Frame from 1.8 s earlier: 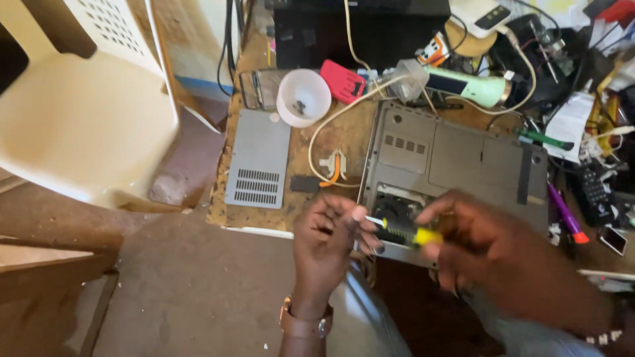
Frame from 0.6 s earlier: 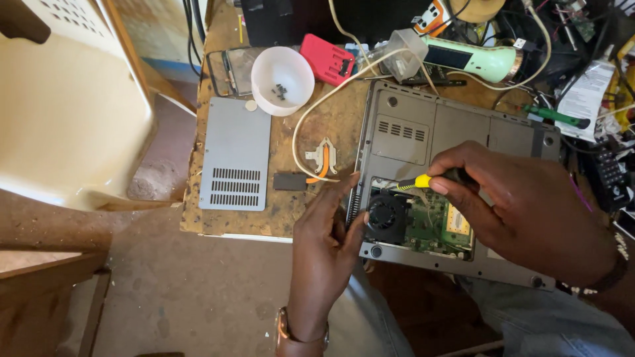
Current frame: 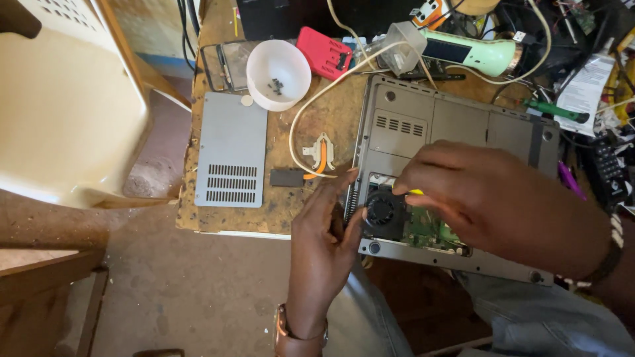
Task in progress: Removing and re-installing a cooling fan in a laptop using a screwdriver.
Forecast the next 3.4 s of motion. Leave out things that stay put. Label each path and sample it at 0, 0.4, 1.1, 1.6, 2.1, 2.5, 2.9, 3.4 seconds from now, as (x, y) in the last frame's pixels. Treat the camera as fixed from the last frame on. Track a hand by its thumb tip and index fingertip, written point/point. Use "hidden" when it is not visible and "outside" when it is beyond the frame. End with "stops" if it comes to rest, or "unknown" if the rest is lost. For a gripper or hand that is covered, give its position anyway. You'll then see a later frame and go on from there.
yellow and black screwdriver: (415, 192) (416, 187) (417, 177) (419, 178) (421, 179) (415, 187) (416, 187) (382, 219)
left hand: (364, 206)/(359, 174) (368, 207)/(363, 175) (367, 210)/(367, 177) (355, 213)/(353, 185) (260, 194)/(257, 198) (298, 202)/(303, 194) (275, 193)/(272, 193) (293, 201)/(305, 203)
right hand: (412, 208)/(402, 196) (414, 200)/(388, 184) (420, 180)/(419, 185) (410, 206)/(399, 199) (424, 188)/(408, 169) (420, 198)/(402, 179) (424, 206)/(403, 172) (424, 253)/(383, 210)

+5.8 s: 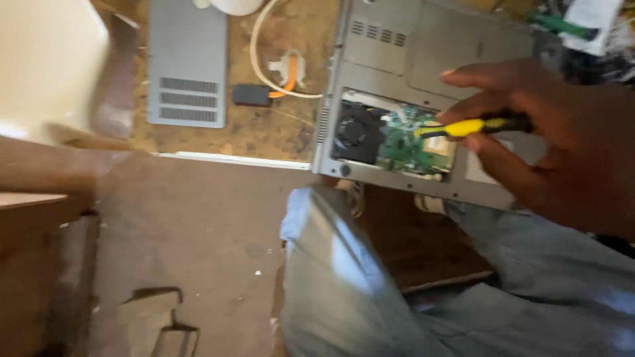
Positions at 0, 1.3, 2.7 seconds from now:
yellow and black screwdriver: (466, 127) (495, 164) (471, 185)
left hand: (131, 209)/(113, 174) (356, 163)/(343, 126) (370, 166)/(313, 99)
right hand: (471, 146)/(448, 85) (503, 174)/(498, 115) (470, 219)/(463, 128)

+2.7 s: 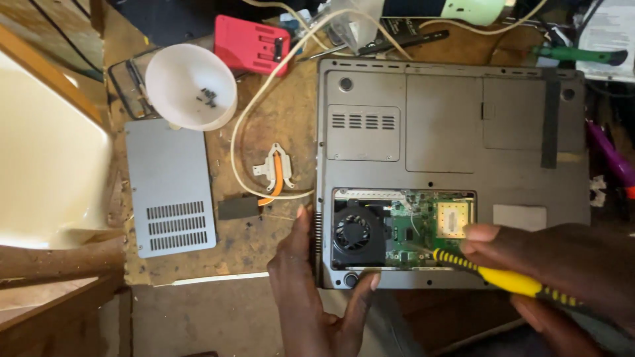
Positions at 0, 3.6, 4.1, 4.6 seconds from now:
yellow and black screwdriver: (501, 278) hidden hidden (540, 288)
left hand: (375, 273)/(298, 213) (389, 259)/(314, 217) (395, 261)/(312, 216) (390, 255)/(317, 217)

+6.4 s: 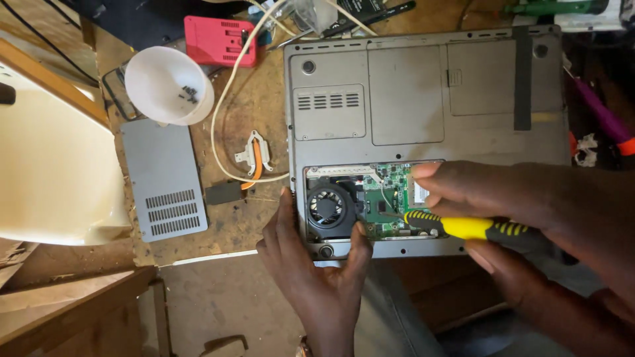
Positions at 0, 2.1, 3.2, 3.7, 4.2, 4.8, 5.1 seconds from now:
yellow and black screwdriver: (461, 227) (398, 183) (334, 190) (339, 187) hidden hidden hidden
left hand: (356, 228)/(285, 192) (247, 226)/(235, 220) (313, 234)/(278, 201) (312, 234)/(277, 201) (279, 238)/(284, 199) (278, 242)/(279, 204) (273, 245)/(275, 206)
right hand: (452, 202)/(416, 166) (394, 201)/(366, 124) (342, 211)/(302, 157) (349, 211)/(306, 150) (317, 178)/(296, 171) (307, 198)/(309, 203) (325, 208)/(323, 214)

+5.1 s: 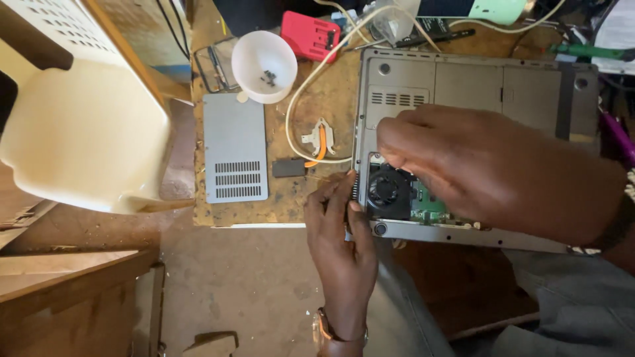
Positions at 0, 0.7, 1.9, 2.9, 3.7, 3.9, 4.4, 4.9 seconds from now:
yellow and black screwdriver: hidden hidden hidden hidden (423, 149) (418, 162) (427, 161) (426, 161)
right hand: (409, 170)/(408, 174) (393, 160)/(377, 158) (404, 156)/(380, 163) (422, 165)/(387, 164) (417, 164)/(392, 137) (409, 176)/(400, 157) (407, 173)/(413, 160) (431, 169)/(397, 145)

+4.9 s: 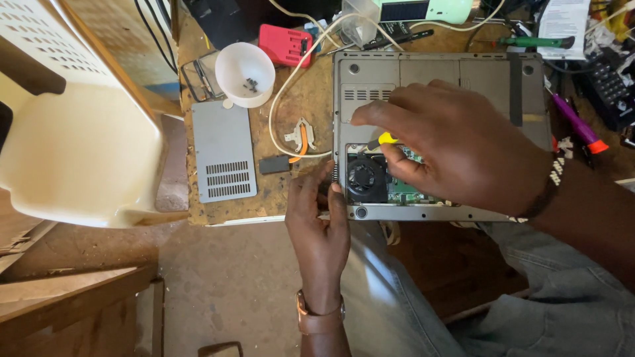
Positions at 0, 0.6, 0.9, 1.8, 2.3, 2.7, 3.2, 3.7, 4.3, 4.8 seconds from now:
yellow and black screwdriver: (386, 139) (388, 138) (410, 120) (442, 132) (483, 145) (557, 122) (532, 136) (508, 150) (572, 91) (553, 119)
left hand: (333, 184)/(331, 161) (319, 182)/(314, 179) (298, 188)/(295, 173) (321, 179)/(315, 167) (400, 197)/(395, 182) (355, 192)/(341, 176) (359, 208)/(330, 182) (452, 212)/(426, 196) (455, 174)/(443, 165) (456, 174)/(458, 170)
right hand: (391, 146)/(359, 126) (378, 153)/(363, 104) (387, 140)/(410, 142) (464, 141)/(445, 137) (500, 155)/(475, 139) (546, 131)/(548, 112) (521, 118)/(525, 87) (525, 166)/(529, 161) (551, 95)/(528, 91) (540, 118)/(515, 129)

